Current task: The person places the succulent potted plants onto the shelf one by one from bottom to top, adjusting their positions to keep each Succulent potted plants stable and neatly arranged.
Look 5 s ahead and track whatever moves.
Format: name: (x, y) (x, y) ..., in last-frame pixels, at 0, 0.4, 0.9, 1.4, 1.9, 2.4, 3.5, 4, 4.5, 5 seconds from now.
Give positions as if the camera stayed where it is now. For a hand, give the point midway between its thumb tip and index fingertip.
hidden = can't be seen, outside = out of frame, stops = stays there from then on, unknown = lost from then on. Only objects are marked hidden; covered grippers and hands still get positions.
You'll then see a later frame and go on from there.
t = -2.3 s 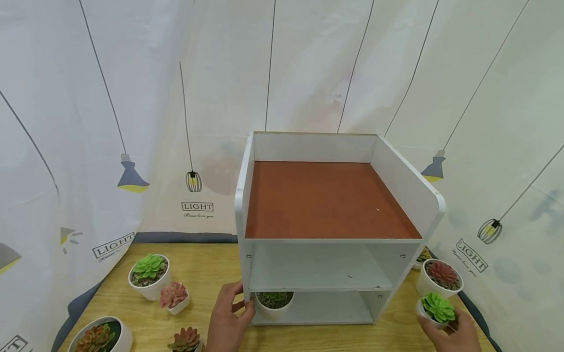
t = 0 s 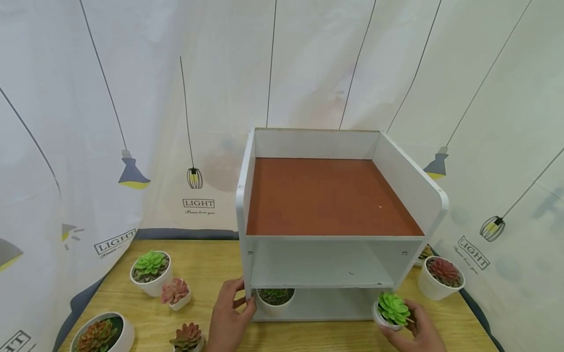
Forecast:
bright green succulent in small white pot: (390, 312) (377, 312) (362, 313) (350, 315) (340, 313) (328, 313) (313, 313) (313, 313) (314, 310) (314, 307)
right hand: (384, 303) (371, 305) (356, 307) (346, 309) (337, 307) (325, 307) (311, 308) (314, 306) (315, 303) (316, 300)

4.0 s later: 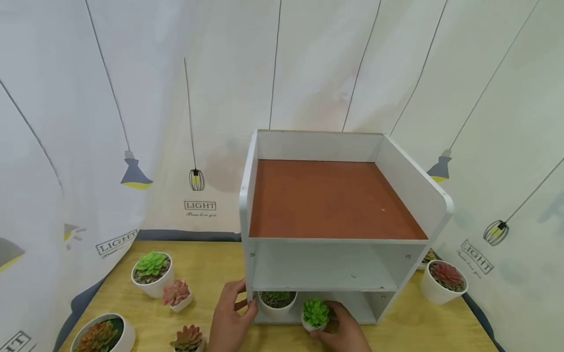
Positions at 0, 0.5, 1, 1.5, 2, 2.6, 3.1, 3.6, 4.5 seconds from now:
bright green succulent in small white pot: (315, 316) (315, 314) (316, 310) (317, 310) (317, 308) (318, 305) stops
right hand: (315, 309) (317, 306) (318, 303) (318, 305) (319, 303) (320, 302) (324, 300) (325, 300) (345, 302)

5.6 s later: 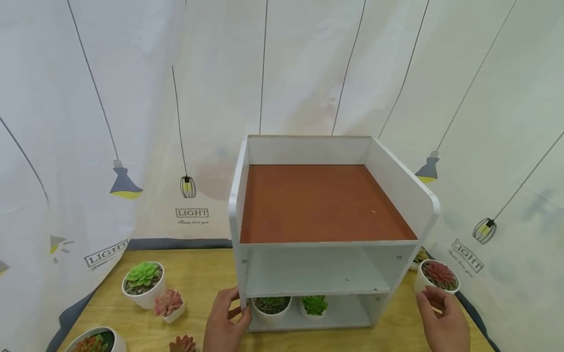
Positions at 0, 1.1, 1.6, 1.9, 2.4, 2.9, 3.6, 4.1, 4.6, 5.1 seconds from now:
right hand: (417, 281) (442, 277) (438, 275) (435, 274) (430, 274) (426, 272) (424, 272) (423, 272) (421, 272) (419, 274)

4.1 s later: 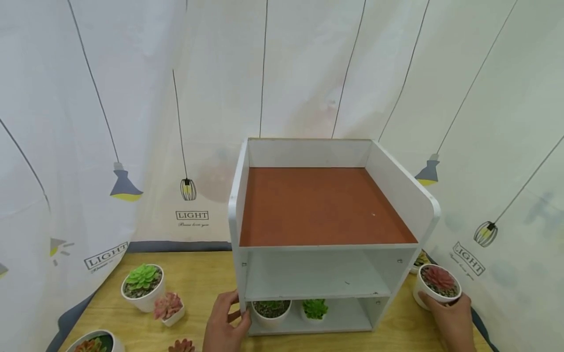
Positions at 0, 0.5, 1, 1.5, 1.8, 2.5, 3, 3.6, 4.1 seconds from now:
dark red succulent in round white pot: (437, 286) (437, 285) (434, 288) (425, 293) (420, 298) (415, 308) (416, 318) (400, 325) (382, 326)
right hand: (424, 276) (422, 276) (420, 277) (410, 284) (404, 288) (398, 296) (397, 305) (386, 316) (372, 318)

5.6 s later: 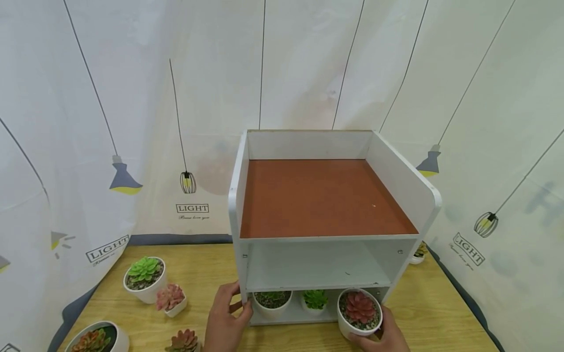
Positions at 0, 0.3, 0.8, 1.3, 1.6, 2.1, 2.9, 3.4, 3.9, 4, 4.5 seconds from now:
dark red succulent in round white pot: (360, 314) (359, 313) (358, 308) (357, 306) (357, 304) (356, 299) stops
right hand: (354, 308) (352, 306) (352, 309) (352, 308) (351, 308) (353, 307) (375, 307) (404, 270) (410, 244) (412, 240) (416, 238)

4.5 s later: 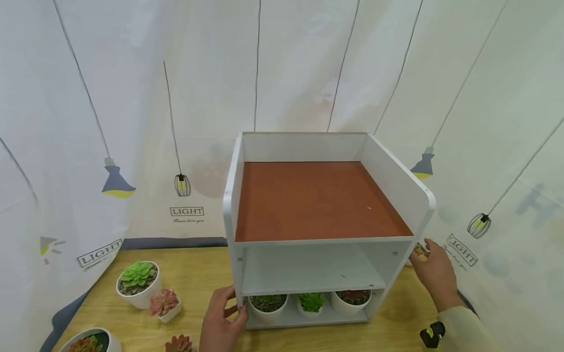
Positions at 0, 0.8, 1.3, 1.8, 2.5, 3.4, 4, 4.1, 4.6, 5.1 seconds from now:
yellow-green succulent in tiny white pot: (419, 253) (417, 254) (417, 255) (417, 255) (417, 255) (417, 258) (416, 260) (416, 260) (410, 269) (405, 280)

